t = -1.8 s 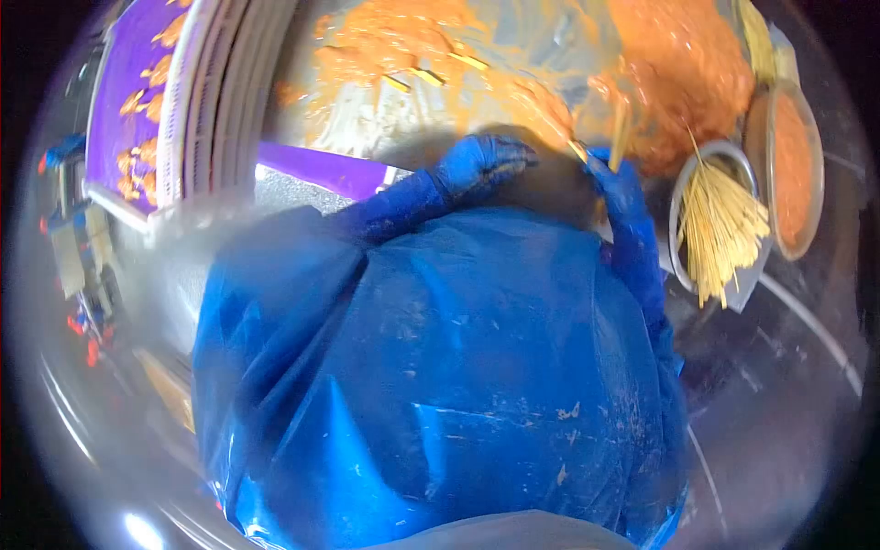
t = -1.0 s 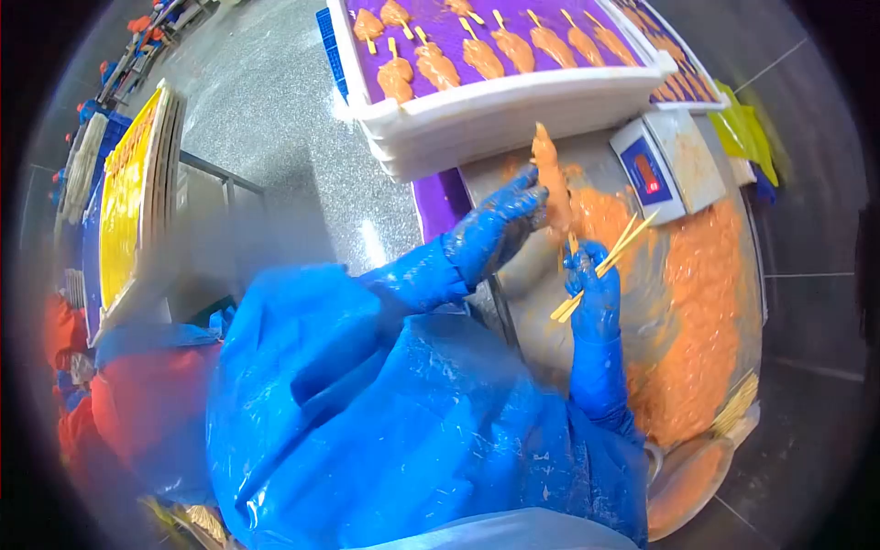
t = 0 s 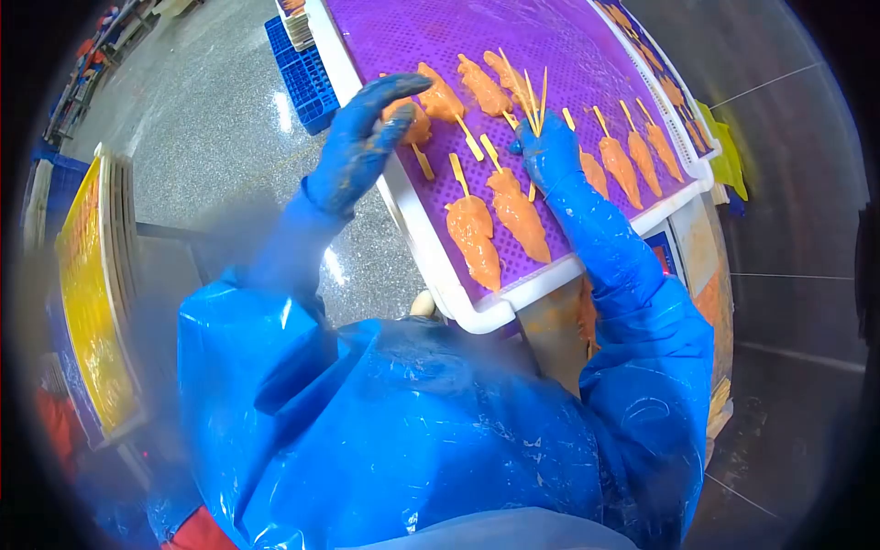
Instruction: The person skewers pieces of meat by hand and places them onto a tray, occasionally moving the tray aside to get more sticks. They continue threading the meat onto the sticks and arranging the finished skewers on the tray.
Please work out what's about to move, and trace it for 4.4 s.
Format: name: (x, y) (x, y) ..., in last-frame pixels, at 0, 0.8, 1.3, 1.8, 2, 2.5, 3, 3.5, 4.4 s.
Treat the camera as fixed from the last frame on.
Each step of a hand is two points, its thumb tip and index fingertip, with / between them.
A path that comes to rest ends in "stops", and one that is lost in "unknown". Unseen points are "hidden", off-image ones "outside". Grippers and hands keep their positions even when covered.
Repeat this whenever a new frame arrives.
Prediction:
bunch of bamboo sticks: (533, 107) (688, 187) (681, 333) (610, 349) (611, 352) (651, 372) (701, 257) (626, 94) (701, 365)
marinated meat skewer: (554, 279) (554, 279) (554, 279) (572, 305) (578, 314) (581, 308) (702, 210) (533, 60) (537, 66)
marinated meat skewer: (564, 289) (564, 289) (564, 289) (587, 310) (595, 318) (670, 321) (690, 173) (571, 67) (567, 65)
left hand: (411, 105)/(422, 81) (437, 91)/(448, 63) (642, 186)/(650, 184) (593, 325)/(594, 321) (580, 356)/(584, 352) (598, 362)/(601, 359) (763, 188)/(752, 194) (580, 123)/(585, 121) (554, 101)/(586, 101)
right hand: (519, 123)/(521, 123) (681, 174)/(664, 170) (672, 341)/(669, 334) (590, 357)/(593, 362) (591, 358)/(592, 363) (646, 365)/(643, 364) (694, 243)/(689, 230) (602, 100)/(596, 101) (688, 359)/(684, 351)

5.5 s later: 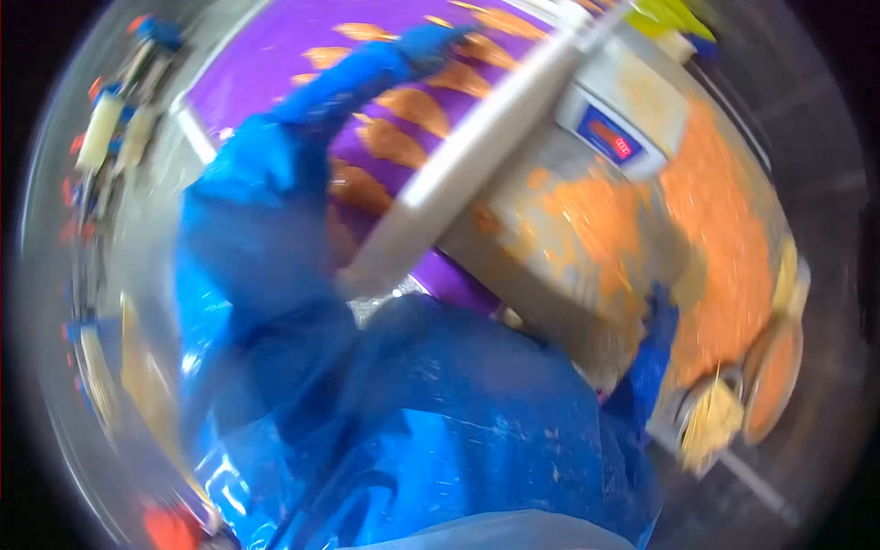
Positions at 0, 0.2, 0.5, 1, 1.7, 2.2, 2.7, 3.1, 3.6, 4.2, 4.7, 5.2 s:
bunch of bamboo sticks: (661, 260) (651, 264) (634, 259) (679, 216) outside outside outside outside (692, 216) (683, 325) (667, 323) (664, 322)
marinated meat skewer: (615, 241) (615, 241) (613, 248) (612, 168) (408, 10) (400, 17) (397, 11) (397, 11) (397, 11) hidden hidden hidden
marinated meat piece: hidden hidden hidden hidden hidden hidden hidden hidden hidden hidden (648, 182) (654, 255)
left hand: (440, 52)/(479, 28) (440, 45)/(463, 27) (392, 80)/(417, 51) (227, 167)/(228, 146) (259, 189)/(264, 167) (250, 179)/(261, 163) (245, 182)/(250, 157) (263, 141)/(267, 93) (314, 48)/(330, 4) (509, 108)/(531, 82) (640, 198)/(651, 192) (650, 258)/(654, 254)
right hand: (654, 295)/(654, 284) (630, 281)/(638, 280) (621, 281)/(629, 279) (651, 223)/(647, 220) (467, 2)/(469, 4) (438, 9)/(456, 2) outside outside (689, 214)/(683, 205) (680, 331)/(681, 325) (653, 330)/(651, 326) (648, 333)/(646, 329)

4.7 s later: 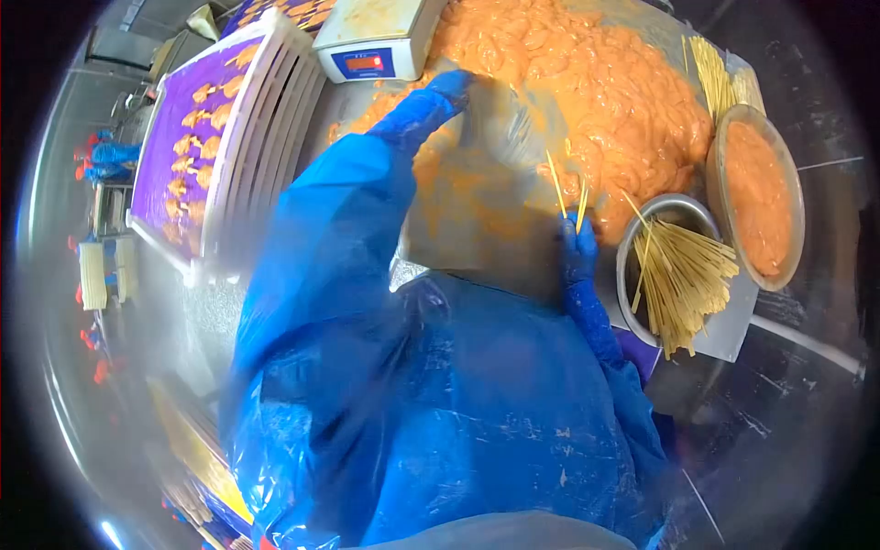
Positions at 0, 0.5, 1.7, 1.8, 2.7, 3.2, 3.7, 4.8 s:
bunch of bamboo sticks: (580, 206) (586, 208) (571, 203) (564, 206) (564, 224) (563, 220) (549, 206) (541, 197)
marinated meat piece: (467, 76) (494, 137) (482, 171) (488, 175) (498, 183) stops
single bamboo stick: (555, 183) (557, 189) (538, 186) (528, 192) (529, 215) (529, 215) (522, 207) (518, 203)
left hand: (469, 95)/(479, 82) (486, 142)/(495, 137) (454, 171)/(462, 158) (465, 168)/(473, 157) (492, 188)/(499, 178) (493, 190)/(501, 180) (494, 192)/(502, 178) (479, 175)/(487, 163)
right hand: (564, 223)/(563, 219) (568, 229)/(567, 226) (558, 220)/(557, 211) (554, 224)/(554, 220) (553, 237)/(555, 238) (548, 237)/(548, 240) (537, 221)/(537, 227) (529, 214)/(529, 217)

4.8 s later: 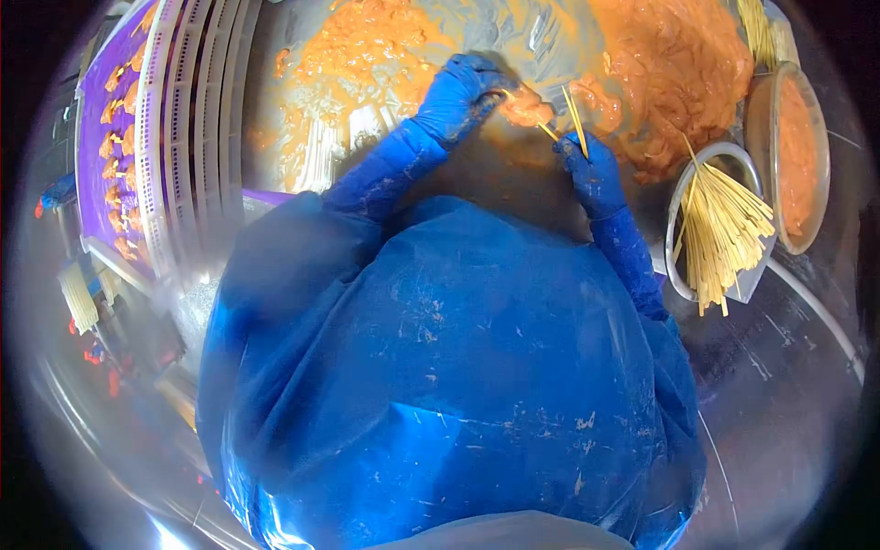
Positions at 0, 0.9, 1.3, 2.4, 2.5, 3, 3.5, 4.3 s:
bunch of bamboo sticks: (576, 124) (602, 138) (600, 133) (580, 116) (580, 116) (575, 107) (597, 120) (592, 118)
single bamboo stick: (546, 129) (562, 137) (562, 135) (553, 128) (553, 128) (553, 122) (560, 129) (560, 136)
left hand: (497, 95)/(507, 80) (493, 90)/(511, 80) (504, 94)/(518, 82) (495, 95)/(500, 82) (492, 94)/(499, 80) (494, 95)/(502, 83) (527, 120)/(538, 74) (536, 201)/(551, 150)
right hand: (563, 145)/(560, 146) (582, 157)/(577, 148) (581, 154)/(575, 146) (568, 136)/(559, 132) (570, 135)/(563, 132) (568, 126)/(562, 122) (579, 144)/(576, 149) (572, 147)/(566, 144)

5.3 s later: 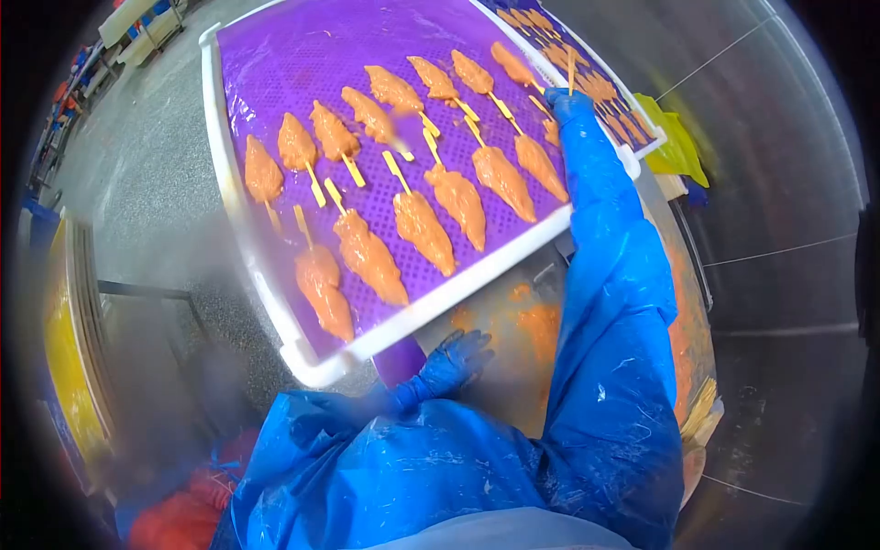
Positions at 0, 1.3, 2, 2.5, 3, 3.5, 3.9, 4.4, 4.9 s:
bunch of bamboo sticks: (571, 74) (580, 417) (560, 417) (572, 418) (562, 420) (566, 418) (566, 408) stops
marinated meat piece: hidden (597, 399) (563, 396) (559, 405) stops
left hand: (478, 371)/(491, 352) (595, 396)/(602, 397) (558, 378)/(573, 379) (554, 404)/(564, 405) (552, 402)/(560, 401) (550, 403)/(560, 399) (551, 404)/(561, 401) (550, 394)/(563, 393) (550, 396)/(559, 394)
right hand: (545, 84)/(544, 87) (565, 431)/(567, 426) (543, 435)/(547, 428) (563, 437)/(563, 438) (556, 431)/(556, 436) (561, 430)/(560, 436) (557, 424)/(557, 428) stops

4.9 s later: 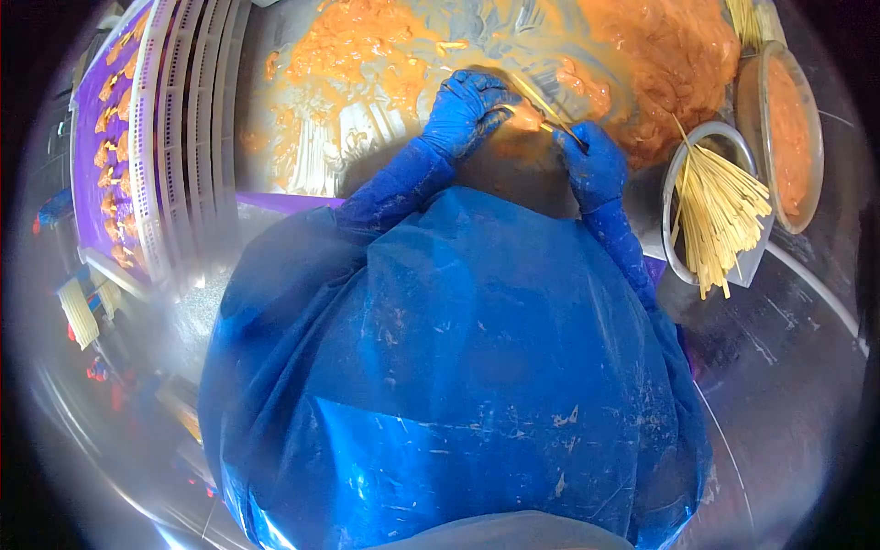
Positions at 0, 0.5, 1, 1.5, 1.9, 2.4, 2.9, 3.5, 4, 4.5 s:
bunch of bamboo sticks: (546, 106) (565, 120) (568, 120) (552, 109) (545, 105) (537, 99) (526, 92) (530, 80) (538, 98) (496, 78)
marinated meat piece: (521, 115) (522, 116) (524, 116) (520, 114) (511, 108) (508, 107) (499, 102) (498, 98) (490, 93) (407, 73)
single bamboo stick: (547, 128) (555, 134) (561, 133) (548, 128) (544, 123) (537, 119) (534, 118) (533, 120) (533, 131) (495, 122)
left hand: (507, 116)/(518, 101) (508, 116)/(520, 99) (511, 118)/(519, 103) (510, 117)/(521, 102) (487, 105)/(495, 88) (491, 106)/(501, 89) (471, 96)/(479, 83) (470, 97)/(478, 80) (521, 149)/(531, 97) (475, 128)/(494, 104)
right hand: (558, 134)/(571, 144) (575, 146)/(587, 156) (580, 143)/(595, 153) (564, 136)/(574, 144) (556, 133)/(566, 140) (545, 126)/(558, 133) (539, 122)/(546, 122) (544, 116)/(549, 116) (549, 134)/(552, 140) (504, 119)/(501, 117)

